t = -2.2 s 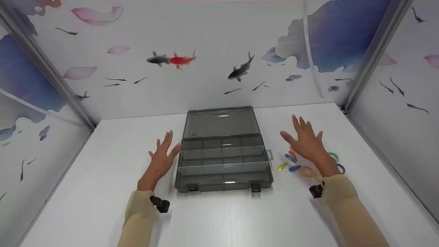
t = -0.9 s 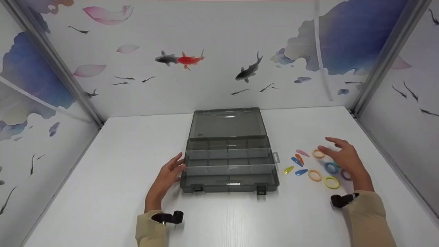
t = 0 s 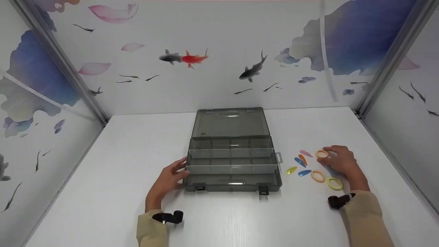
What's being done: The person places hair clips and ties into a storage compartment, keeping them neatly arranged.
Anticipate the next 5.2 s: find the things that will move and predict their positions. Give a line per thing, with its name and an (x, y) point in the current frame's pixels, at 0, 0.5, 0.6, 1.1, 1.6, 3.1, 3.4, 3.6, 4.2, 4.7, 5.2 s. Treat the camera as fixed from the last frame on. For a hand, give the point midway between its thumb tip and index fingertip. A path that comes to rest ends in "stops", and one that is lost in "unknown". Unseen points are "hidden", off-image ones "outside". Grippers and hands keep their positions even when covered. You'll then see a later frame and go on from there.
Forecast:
pale peach hair tie: (322, 154) (321, 155) (321, 154) (318, 148) (305, 143) (228, 129) (213, 133) (206, 136) (198, 141) (200, 151) (200, 151)
right hand: (323, 154) (322, 155) (322, 155) (319, 148) (306, 145) (231, 133) (217, 135) (210, 138) (202, 144) (200, 144) (203, 141)

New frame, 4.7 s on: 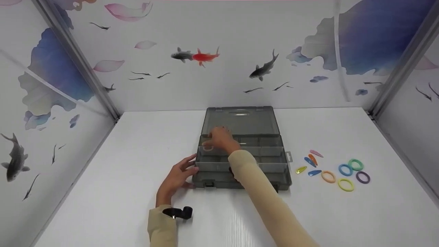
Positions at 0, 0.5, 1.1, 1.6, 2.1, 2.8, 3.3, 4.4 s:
right hand: (209, 142) (213, 138) (236, 141) (275, 150) (318, 137) (353, 144) (356, 159) (356, 165)

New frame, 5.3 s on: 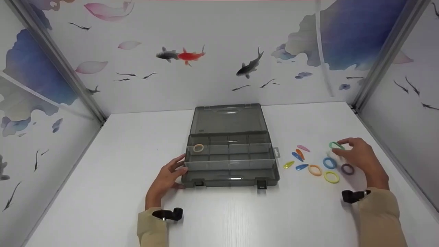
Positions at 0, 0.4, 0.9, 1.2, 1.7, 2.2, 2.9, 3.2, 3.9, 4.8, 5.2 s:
green hair tie: (337, 146) (323, 140) (299, 138) (283, 135) (251, 124) (228, 125) (211, 138) (208, 141) (211, 147) stops
right hand: (337, 147) (322, 142) (299, 142) (283, 138) (254, 127) (231, 127) (215, 140) (212, 142) (211, 136) (250, 143) (275, 146)

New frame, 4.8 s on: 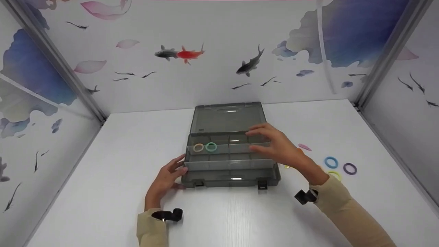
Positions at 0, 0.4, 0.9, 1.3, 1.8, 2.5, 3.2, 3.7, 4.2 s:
orange hair tie: (317, 170) (317, 170) (317, 170) (317, 170) (317, 170) (317, 169) (315, 167) (313, 157) (298, 152)
right hand: (251, 143) (276, 146) (306, 146) (318, 150) (317, 162) (315, 171) (315, 170) (312, 159) (297, 154)

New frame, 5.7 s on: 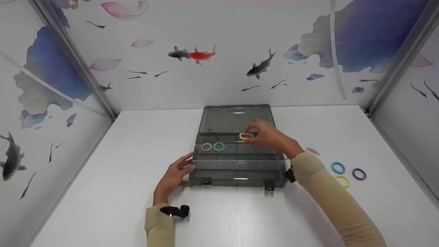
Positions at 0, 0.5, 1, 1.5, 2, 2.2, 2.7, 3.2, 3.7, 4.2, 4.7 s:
orange hair tie: (246, 136) (237, 137) (233, 137) (231, 139) (231, 146) stops
right hand: (248, 139) (239, 140) (235, 139) (234, 142) (232, 139) (231, 138) (246, 143) (278, 146) (304, 145) (327, 150) (339, 160)

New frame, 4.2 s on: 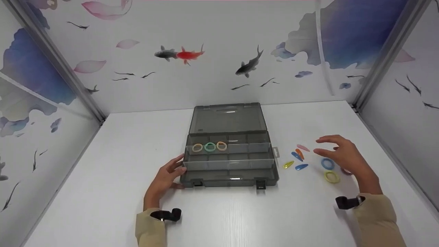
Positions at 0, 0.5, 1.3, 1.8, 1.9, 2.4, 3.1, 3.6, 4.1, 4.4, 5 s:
blue hair tie: (328, 164) (328, 164) (328, 162) (328, 160) (328, 160) (321, 150) (306, 148) (284, 139) (257, 128) (243, 130) (234, 136)
right hand: (316, 147) (328, 156) (328, 164) (329, 163) (328, 162) (321, 151) (307, 149) (287, 142) (258, 132) (245, 132) (237, 137)

